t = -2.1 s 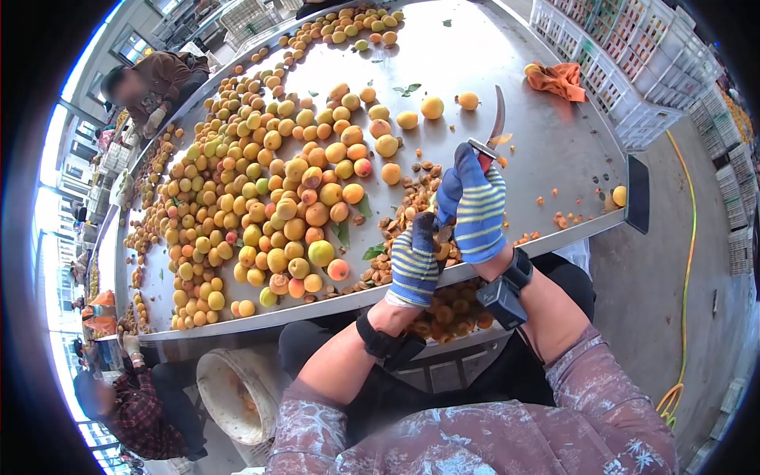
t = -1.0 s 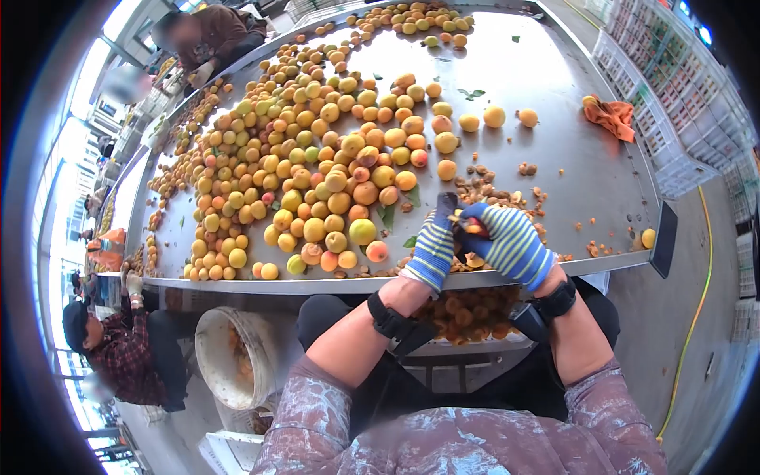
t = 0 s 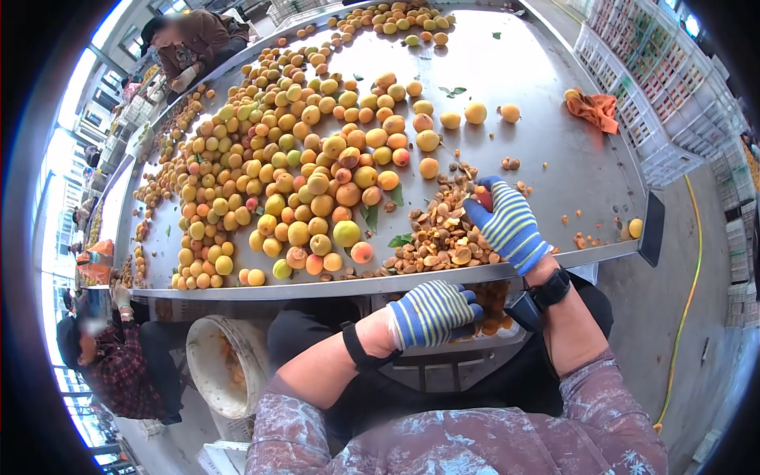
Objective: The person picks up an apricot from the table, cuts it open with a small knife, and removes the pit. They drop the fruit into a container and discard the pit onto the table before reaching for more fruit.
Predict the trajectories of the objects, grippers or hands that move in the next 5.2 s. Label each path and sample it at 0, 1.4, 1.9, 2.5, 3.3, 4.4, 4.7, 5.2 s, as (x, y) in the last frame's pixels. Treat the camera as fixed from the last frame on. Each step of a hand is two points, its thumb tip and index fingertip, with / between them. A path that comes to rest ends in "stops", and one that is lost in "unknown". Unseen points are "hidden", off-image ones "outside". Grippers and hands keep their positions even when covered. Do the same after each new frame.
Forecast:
red-handled curved knife: (479, 191) (451, 200) (453, 205) (450, 202) (451, 215) (467, 217) (469, 218) (476, 214)
orange-red apricot: (362, 252) (406, 209) (431, 217) (431, 211) (428, 201) (447, 207) (443, 205) (454, 204)
left hand: (466, 328)/(475, 314) (392, 212)/(405, 192) (429, 217)/(436, 198) (431, 216)/(433, 194) (427, 200)/(434, 187) (444, 201)/(451, 196) (433, 199)/(440, 195) (452, 202)/(461, 194)
right hand: (467, 201)/(479, 187) (453, 210)/(444, 221) (453, 217)/(452, 214) (462, 203)/(461, 233) (449, 235)/(450, 229) (460, 228)/(473, 232) (464, 228)/(476, 232) (469, 225)/(477, 228)

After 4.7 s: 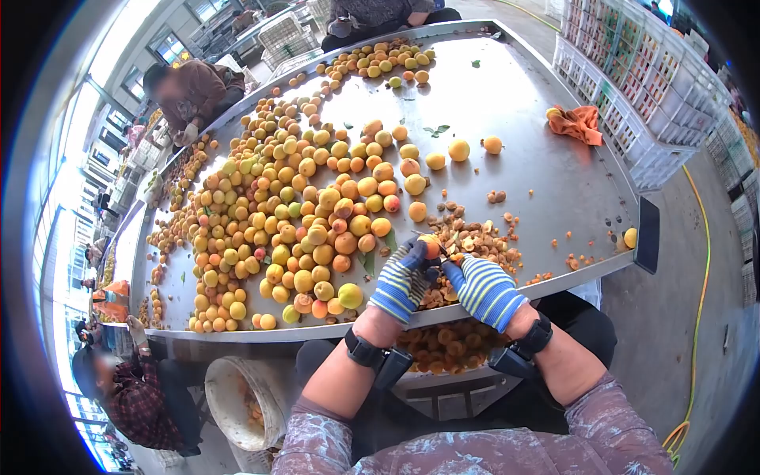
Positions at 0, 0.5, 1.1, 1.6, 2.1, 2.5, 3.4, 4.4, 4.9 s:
orange-red apricot: (429, 247) (436, 247) (435, 245) (435, 247) (434, 251) (430, 247) (423, 241) (448, 253) (435, 263)
left hand: (419, 243)/(426, 238) (432, 246)/(442, 237) (431, 241)/(450, 239) (423, 241)/(437, 240) (426, 240)/(439, 243) (419, 235)/(439, 239) (423, 235)/(434, 237) (437, 251)/(445, 251) (428, 254)/(440, 248)
right hand: (448, 268)/(461, 270) (451, 265)/(461, 266) (449, 271)/(459, 270) (447, 265)/(457, 263) (446, 272)/(448, 264) (444, 268)/(447, 258) (449, 277)/(450, 267) (445, 271)/(449, 240) (436, 277)/(444, 252)

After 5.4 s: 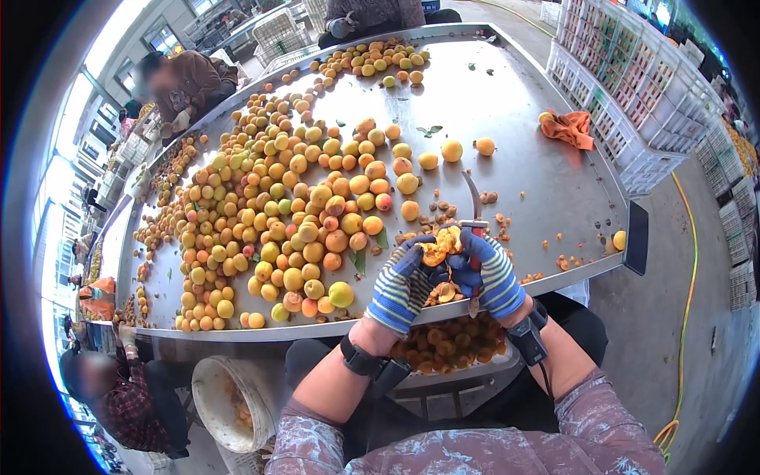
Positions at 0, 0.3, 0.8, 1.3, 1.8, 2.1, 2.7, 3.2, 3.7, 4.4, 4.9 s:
red-handled curved knife: (475, 223) (470, 223) (471, 224) (464, 228) (463, 230) (493, 240) (552, 264) (608, 291) (488, 211) (471, 210) (473, 221)
orange-red apricot: (442, 246) (439, 247) (443, 246) (454, 250) (460, 254) (483, 281) hidden hidden (463, 232) (455, 227) (457, 234)
torn apricot piece: hidden (423, 253) (422, 254) (417, 256) (391, 239) (409, 242) (423, 247) (425, 248) (419, 246) (411, 268) (202, 394)
left hand: (414, 247)/(430, 237) (436, 261)/(435, 239) (435, 264)/(432, 240) (417, 263)/(421, 238) (388, 244)/(386, 225) (393, 245)/(394, 229) (410, 245)/(414, 233) (407, 242)/(412, 232) (429, 251)/(422, 229) (406, 277)/(415, 247) (194, 397)/(196, 383)
right hand: (467, 235)/(451, 238) (468, 231)/(453, 241) (471, 231)/(454, 243) (475, 235)/(447, 249) (475, 237)/(443, 254) (508, 258)/(456, 272) (667, 348)/(622, 366) (591, 226)/(519, 229) (485, 221)/(460, 224) (473, 215)/(454, 234) (475, 222)/(452, 232)

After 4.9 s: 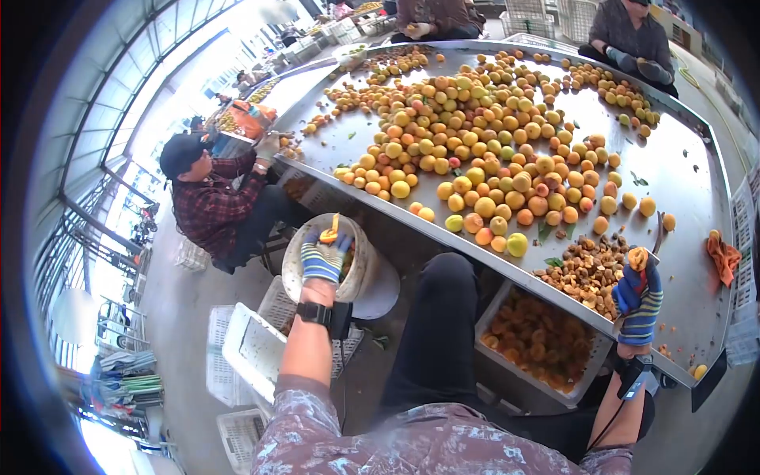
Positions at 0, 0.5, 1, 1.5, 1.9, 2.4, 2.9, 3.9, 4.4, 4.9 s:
red-handled curved knife: (652, 256) (639, 255) (635, 257) (677, 247) (701, 267) (694, 275) (680, 269) (672, 262) (686, 264) (693, 269)
orange-red apricot: (638, 258) (618, 263) (610, 258) (605, 252) (617, 290) (619, 292) (619, 283) (613, 278) (614, 290) hidden
left hand: (320, 229)/(330, 222) (546, 275)/(546, 234) (606, 268)/(610, 247) (602, 248)/(612, 246) (616, 290)/(623, 286) (618, 289)/(625, 288) (621, 279)/(624, 281) (615, 276)/(616, 272) (613, 296)/(619, 281) (647, 367)/(664, 363)
right hand: (653, 258)/(635, 255) (635, 265)/(616, 267) (625, 264)/(612, 268) (673, 246)/(660, 269) (701, 257)/(682, 282) (690, 260)/(673, 284) (681, 257)/(668, 281) (674, 251)/(660, 274) (691, 256)/(675, 278) (693, 264)/(684, 284)

